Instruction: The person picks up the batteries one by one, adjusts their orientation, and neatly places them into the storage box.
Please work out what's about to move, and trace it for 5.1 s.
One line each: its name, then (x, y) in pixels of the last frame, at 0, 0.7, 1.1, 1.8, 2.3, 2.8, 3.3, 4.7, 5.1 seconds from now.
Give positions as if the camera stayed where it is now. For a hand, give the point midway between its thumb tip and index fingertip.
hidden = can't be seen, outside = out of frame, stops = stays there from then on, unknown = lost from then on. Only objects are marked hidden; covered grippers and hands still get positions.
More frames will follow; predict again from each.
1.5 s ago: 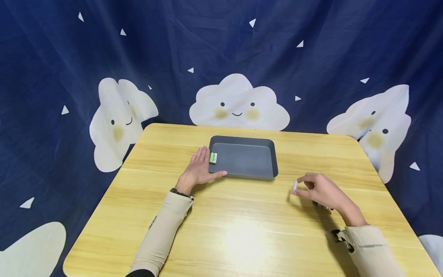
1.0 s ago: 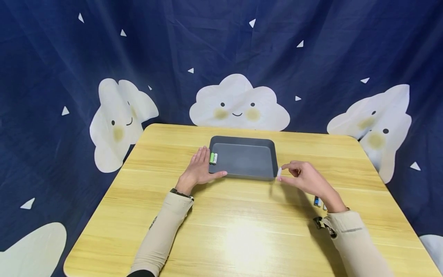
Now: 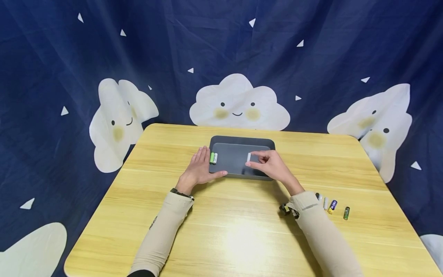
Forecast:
white battery: (249, 158) (230, 155) (224, 157) (221, 159) stops
right hand: (255, 165) (228, 157) (221, 158) (219, 160) (217, 160) (216, 160) (217, 160) (296, 169) (308, 188)

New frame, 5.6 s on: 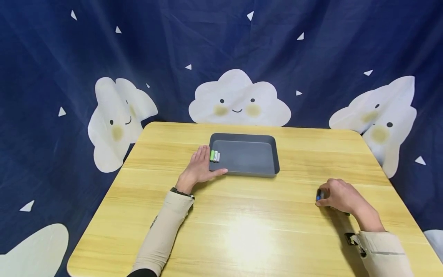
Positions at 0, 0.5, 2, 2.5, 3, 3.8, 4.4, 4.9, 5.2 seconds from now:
blue and black battery: (318, 195) (319, 195) (281, 166) (261, 158) (244, 154) (230, 154) (226, 156) stops
right hand: (318, 204) (319, 203) (280, 168) (259, 160) (242, 156) (227, 154) (224, 156) stops

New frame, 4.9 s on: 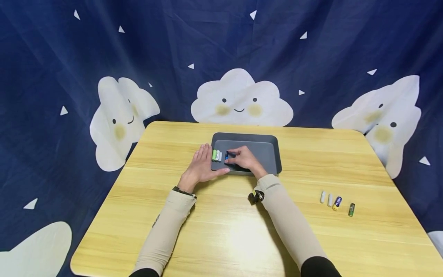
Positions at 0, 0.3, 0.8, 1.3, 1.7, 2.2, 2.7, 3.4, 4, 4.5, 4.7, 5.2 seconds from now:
right hand: (225, 156) (224, 158) (221, 158) (221, 158) (223, 157) (230, 153) (253, 153) (296, 168) (310, 192) (317, 199) (320, 200) (321, 201)

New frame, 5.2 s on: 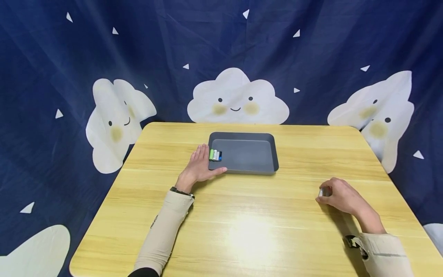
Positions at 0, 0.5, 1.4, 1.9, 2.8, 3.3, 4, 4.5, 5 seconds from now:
slim white battery: (320, 192) (316, 187) (294, 176) (282, 168) (251, 153) (238, 151) (227, 153) stops
right hand: (317, 198) (313, 191) (292, 176) (280, 169) (248, 154) (235, 151) (225, 153) (224, 154) (222, 156)

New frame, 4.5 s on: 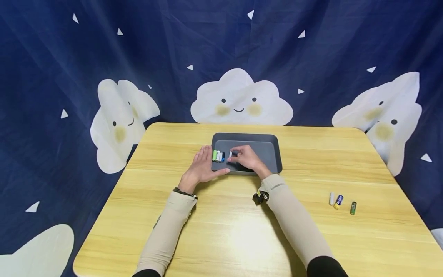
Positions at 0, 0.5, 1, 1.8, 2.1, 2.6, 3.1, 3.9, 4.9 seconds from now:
right hand: (227, 155) (225, 157) (223, 157) (226, 156) (235, 154) (264, 155) (301, 166) (325, 194) (329, 202)

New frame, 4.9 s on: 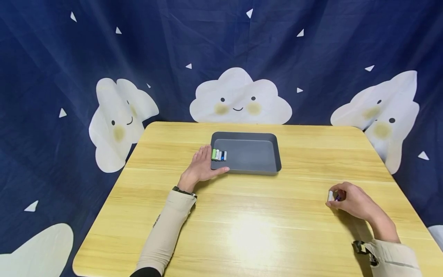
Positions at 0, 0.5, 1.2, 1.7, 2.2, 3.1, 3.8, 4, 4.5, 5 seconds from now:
thicker white battery: (331, 196) (330, 193) (318, 182) (303, 175) (289, 169) (260, 156) (243, 153) (239, 154) (235, 155) (231, 156)
right hand: (327, 200) (327, 195) (316, 183) (301, 176) (289, 169) (257, 157) (241, 154) (237, 154) (232, 155) (229, 156)

